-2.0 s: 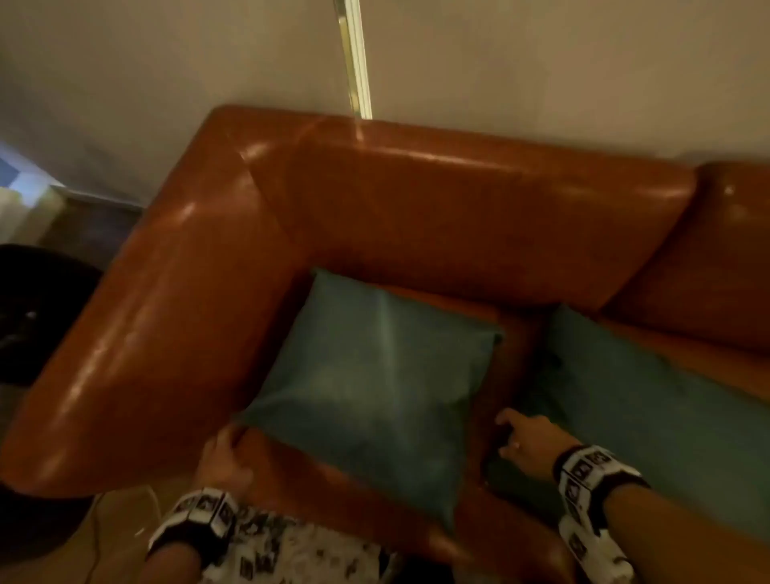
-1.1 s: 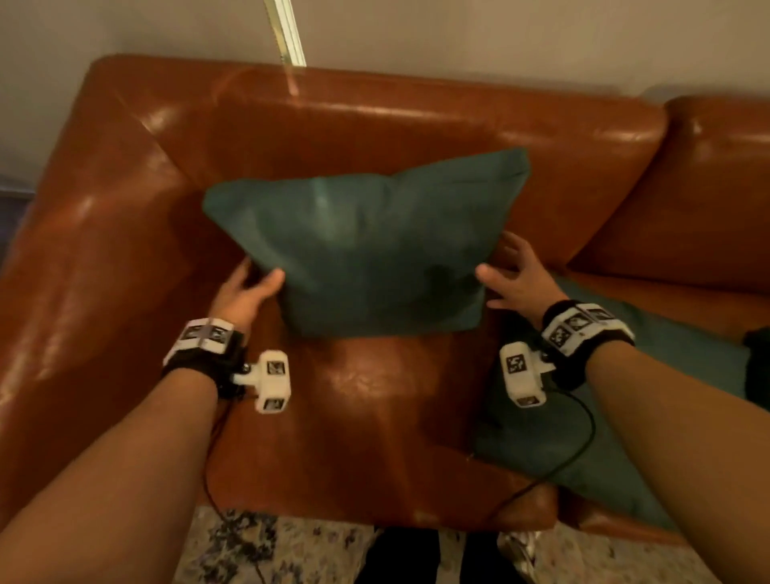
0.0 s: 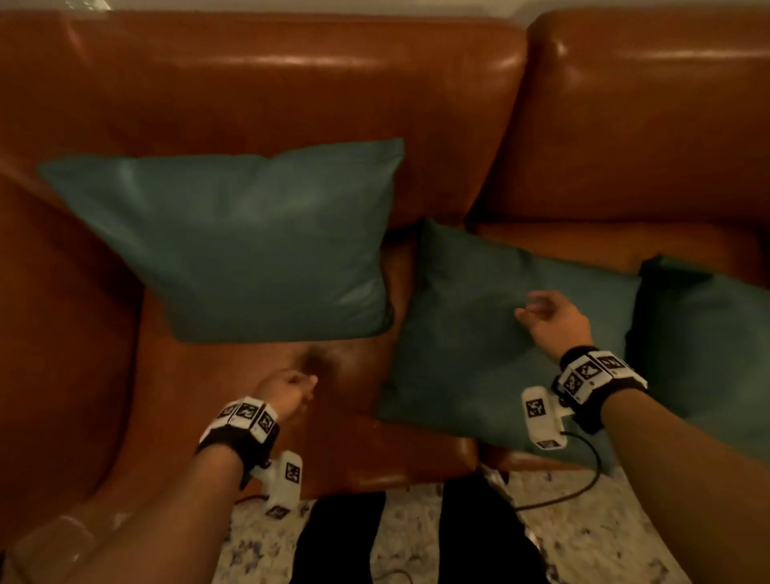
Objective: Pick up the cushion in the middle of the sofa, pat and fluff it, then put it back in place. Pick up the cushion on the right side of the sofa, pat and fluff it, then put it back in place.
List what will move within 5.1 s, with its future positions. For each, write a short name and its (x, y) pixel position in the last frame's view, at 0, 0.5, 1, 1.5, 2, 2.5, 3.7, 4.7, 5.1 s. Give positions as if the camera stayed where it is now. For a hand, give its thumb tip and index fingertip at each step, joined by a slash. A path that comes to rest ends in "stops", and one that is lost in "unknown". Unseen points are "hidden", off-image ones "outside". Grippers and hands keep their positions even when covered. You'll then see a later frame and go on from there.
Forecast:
teal square cushion: (505, 337) (524, 343) (528, 216) (503, 214) stops
teal square cushion: (712, 349) (712, 349) (712, 349) (712, 349) (712, 349) (707, 373) (700, 373) outside outside
left hand: (311, 381)/(311, 394) (478, 305)/(418, 305) (470, 272)/(432, 253) (430, 288)/(423, 297) (528, 346)/(537, 357) (759, 297)/(724, 267) (675, 339)/(617, 329) (734, 231)/(670, 207) (700, 222)/(670, 221)
right hand: (513, 313)/(521, 303) (595, 333)/(589, 348) (603, 270)/(634, 237) (587, 297)/(592, 285) (681, 381)/(683, 369) outside outside outside outside

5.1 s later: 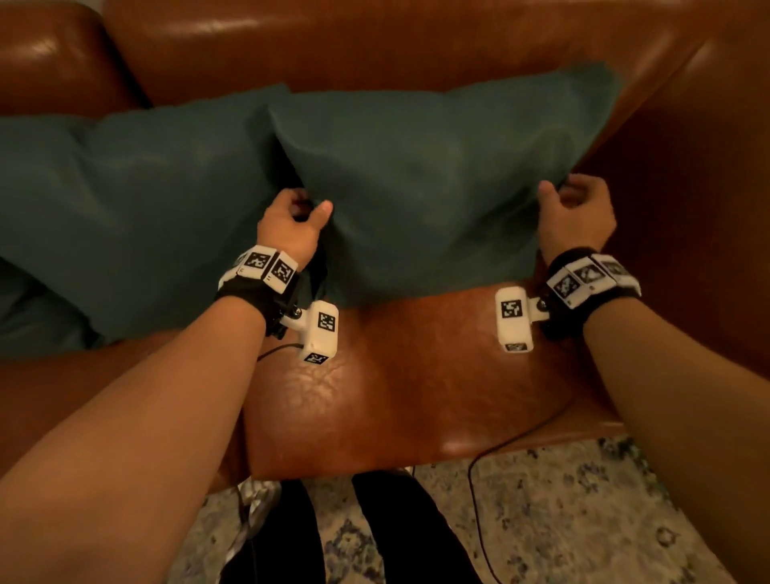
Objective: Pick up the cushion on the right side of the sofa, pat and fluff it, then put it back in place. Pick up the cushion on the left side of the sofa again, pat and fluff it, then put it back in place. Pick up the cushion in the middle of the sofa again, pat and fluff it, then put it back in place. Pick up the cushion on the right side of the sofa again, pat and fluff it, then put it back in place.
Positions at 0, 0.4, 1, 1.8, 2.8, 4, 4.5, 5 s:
teal square cushion: (34, 315) (34, 315) outside outside outside stops
teal square cushion: (138, 217) (138, 217) (138, 217) (138, 217) (138, 217) (155, 200) stops
left hand: (322, 204)/(312, 205) (171, 286)/(174, 291) outside outside outside (22, 230)/(29, 231) (181, 318)/(175, 326) (336, 207)/(334, 211)
right hand: (538, 184)/(555, 184) (262, 281)/(264, 284) outside/(9, 249) outside (55, 334)/(61, 327) (192, 230)/(277, 195) (307, 304)/(314, 301) (522, 215)/(573, 207)

